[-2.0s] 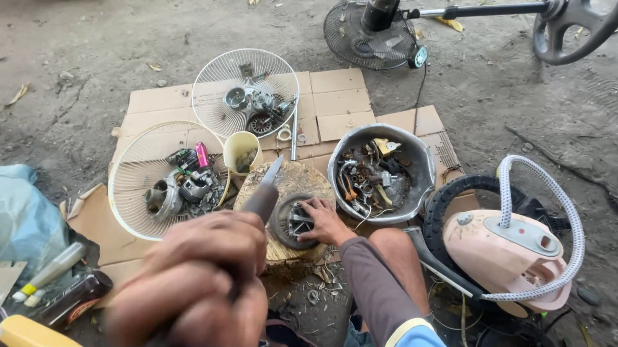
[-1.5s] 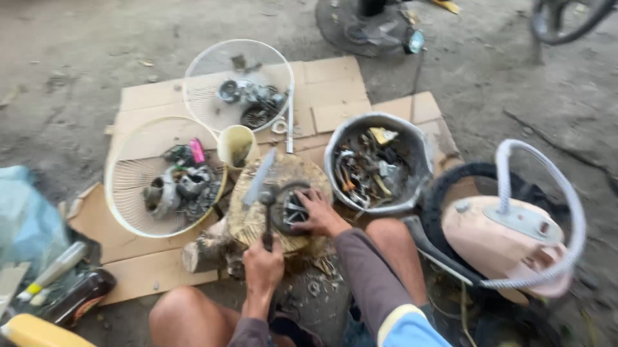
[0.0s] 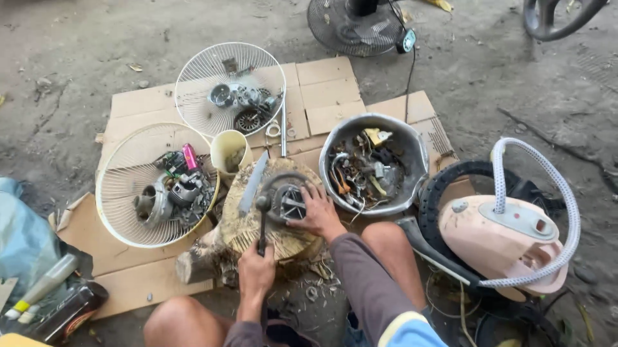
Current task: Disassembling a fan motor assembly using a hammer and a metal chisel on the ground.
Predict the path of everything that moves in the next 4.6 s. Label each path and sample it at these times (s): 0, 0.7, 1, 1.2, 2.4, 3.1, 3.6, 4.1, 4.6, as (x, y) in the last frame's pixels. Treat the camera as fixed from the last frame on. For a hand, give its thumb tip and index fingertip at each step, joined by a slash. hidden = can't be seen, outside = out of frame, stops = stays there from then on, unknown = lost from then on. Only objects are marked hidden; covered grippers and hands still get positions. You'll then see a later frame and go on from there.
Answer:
ball-peen hammer: (263, 229) (267, 249) (265, 248) (266, 249) (257, 246) (267, 242) (263, 243) (264, 244) (266, 237)
small metal motor part: (293, 203) (296, 212) (295, 213) (302, 210) (310, 223) (307, 213) (309, 212) (308, 213) (302, 221)
round iron weight plate: (288, 199) (289, 202) (289, 202) (289, 202) (298, 219) stops
left hand: (269, 246)/(271, 250) (271, 263)/(277, 272) (271, 264)/(276, 270) (270, 262)/(277, 269) (266, 257)/(273, 262) (276, 257)/(276, 253) (271, 258)/(275, 257) (272, 258)/(275, 258) (276, 254)/(277, 254)
right hand: (289, 225)/(301, 187) (324, 184)/(302, 183) (318, 193)/(312, 193) (324, 179)/(320, 200) (324, 247)/(316, 202) (315, 231)/(310, 205) (319, 204)/(326, 202) (316, 222)/(319, 197) (314, 253)/(302, 220)

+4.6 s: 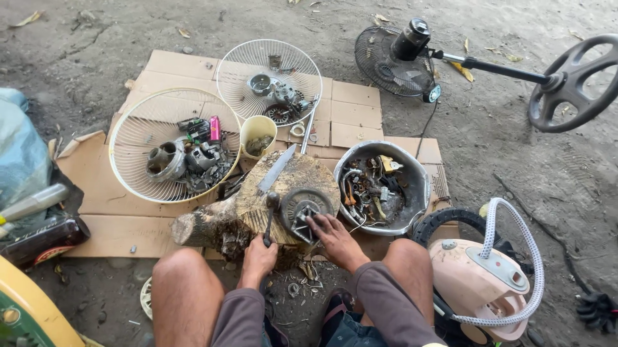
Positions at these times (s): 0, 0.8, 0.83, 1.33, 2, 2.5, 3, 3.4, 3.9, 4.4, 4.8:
ball-peen hammer: (268, 228) (286, 237) (287, 237) (241, 262) (283, 218) (282, 198) (288, 220) (264, 235) (258, 241) (266, 235) (291, 232)
small metal motor part: (307, 221) (305, 225) (305, 223) (305, 220) (305, 218) (304, 215) (307, 203) (306, 210) (303, 224) stops
left hand: (274, 246)/(274, 248) (287, 256)/(280, 255) (287, 256)/(281, 258) (318, 244)/(306, 221) (291, 241)/(285, 248) (301, 230)/(297, 231) (287, 248)/(280, 246) (269, 260)/(268, 268) (262, 261)/(263, 266) (268, 258)/(266, 265) (287, 258)/(283, 265)
right hand: (312, 253)/(309, 220) (305, 240)/(318, 204) (305, 239)/(317, 204) (305, 238)/(318, 204) (302, 234)/(318, 202) (301, 232)/(322, 202) (302, 227)/(324, 198) (299, 227)/(322, 197) (300, 246)/(304, 205) (303, 238)/(318, 200) (304, 238)/(315, 201)

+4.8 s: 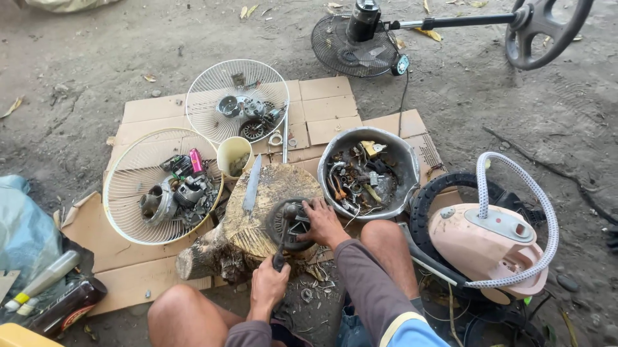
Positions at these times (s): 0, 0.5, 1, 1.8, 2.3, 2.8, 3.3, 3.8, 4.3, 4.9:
ball-peen hammer: (283, 238) (176, 303) (277, 235) (222, 235) (270, 228) (265, 258) (253, 263) (274, 235) (211, 242) (270, 221)
small metal motor part: (298, 223) (298, 223) (299, 223) (300, 217) (303, 213) (305, 206) (298, 222) (297, 218) (295, 223) (294, 216)
round iron weight plate: (292, 226) (292, 226) (292, 226) (292, 226) (298, 209) (302, 207) (292, 221) (291, 225) (293, 212) (293, 212)
left hand: (283, 264)/(282, 271) (272, 246)/(257, 242) (285, 260)/(283, 261) (273, 228)/(269, 219) (279, 256)/(279, 263) (271, 279)/(272, 286) (262, 267)/(265, 272) (280, 259)/(276, 262) (263, 236)/(257, 229) (283, 250)/(280, 250)
right hand: (301, 239)/(304, 201) (299, 242)/(305, 203) (302, 239)/(307, 200) (300, 235)/(312, 200) (302, 232)/(313, 199) (301, 221)/(312, 187) (302, 241)/(296, 203) (299, 236)/(303, 199) (296, 238)/(301, 200) (294, 233)/(301, 198)

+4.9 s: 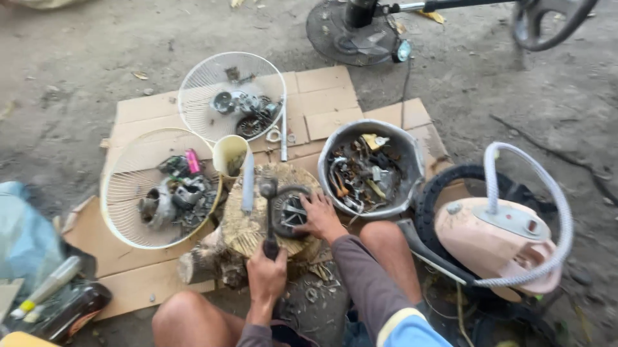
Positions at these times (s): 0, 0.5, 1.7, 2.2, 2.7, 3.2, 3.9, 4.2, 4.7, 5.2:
ball-peen hammer: (269, 220) (272, 221) (257, 255) (256, 267) (263, 247) (260, 242) stops
steel knife: (247, 185) (247, 185) (247, 185) (247, 185) (247, 185) (247, 185) (263, 176) (269, 175) (285, 179) (255, 199)
small metal motor part: (295, 212) (297, 204) (300, 205) (295, 225) (294, 222) (295, 224) (295, 224) (295, 224) (295, 224) (300, 221)
round iron weight plate: (292, 211) (292, 211) (297, 209) (286, 234) (282, 229) stops
left hand: (284, 250)/(280, 250) (282, 254)/(280, 257) (268, 276)/(272, 285) (267, 272)/(272, 277) (273, 248)/(260, 255) (263, 199)/(259, 197) (271, 196)/(263, 189) (273, 195)/(265, 184) (287, 191)/(280, 180) (282, 204)/(278, 197)
right hand: (295, 230)/(302, 194) (294, 226)/(306, 192) (293, 221)/(311, 180) (293, 241)/(296, 197) (295, 248)/(300, 201) (296, 250)/(301, 203) (297, 249)/(304, 202) (297, 249)/(303, 202) (297, 249)/(303, 202) (294, 240)/(310, 198)

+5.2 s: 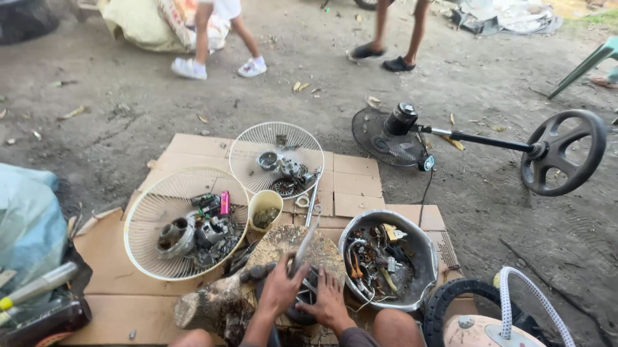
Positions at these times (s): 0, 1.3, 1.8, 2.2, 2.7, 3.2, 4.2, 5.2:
steel knife: (301, 252) (298, 292) (311, 304) (313, 303) (310, 295) (299, 306) (303, 316) (273, 290)
small metal motor part: (308, 287) (314, 297) (313, 301) (313, 299) (312, 297) (332, 286) (324, 298) (321, 303)
left hand: (305, 265)/(300, 256) (292, 299)/(289, 297) (305, 307)/(295, 314) (306, 306)/(294, 313) (297, 298)/(290, 300) (302, 311)/(308, 288) (308, 325)/(291, 323) (283, 290)/(276, 285)
right hand: (297, 306)/(322, 266) (314, 311)/(322, 279) (305, 320)/(311, 284) (301, 315)/(310, 283) (302, 309)/(305, 302) (316, 303)/(337, 268) (314, 318)/(318, 280) (305, 319)/(320, 281)

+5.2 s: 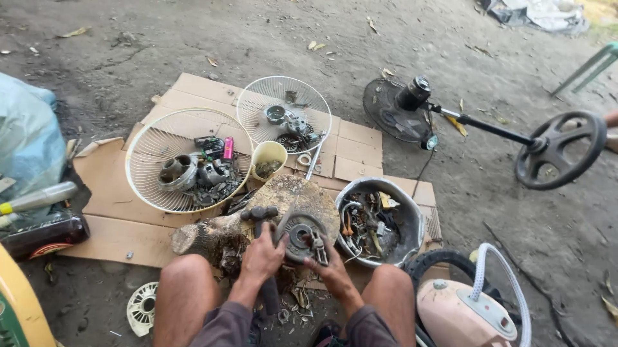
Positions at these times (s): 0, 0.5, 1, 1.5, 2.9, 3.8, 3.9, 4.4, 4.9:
steel knife: (280, 231) (308, 255) (302, 257) (308, 260) (321, 253) (315, 254) (318, 252) (306, 257) (316, 253)
small metal motor part: (320, 250) (333, 238) (324, 244) (332, 244) (337, 239) (330, 242) (332, 240) (323, 252) (326, 245)
left hand: (284, 236)/(278, 232) (299, 266)/(302, 248) (291, 265)/(293, 259) (298, 267)/(304, 258) (307, 270)/(312, 246) (298, 275)/(301, 263) (304, 275)/(304, 259) (292, 262)/(295, 265) (298, 279)/(302, 264)
right hand: (305, 261)/(319, 232) (319, 250)/(334, 217) (325, 256)/(324, 221) (340, 257)/(331, 224) (336, 255)/(343, 222) (329, 256)/(335, 225) (323, 252)/(339, 226) (330, 263)/(318, 230) (330, 259)/(330, 227)

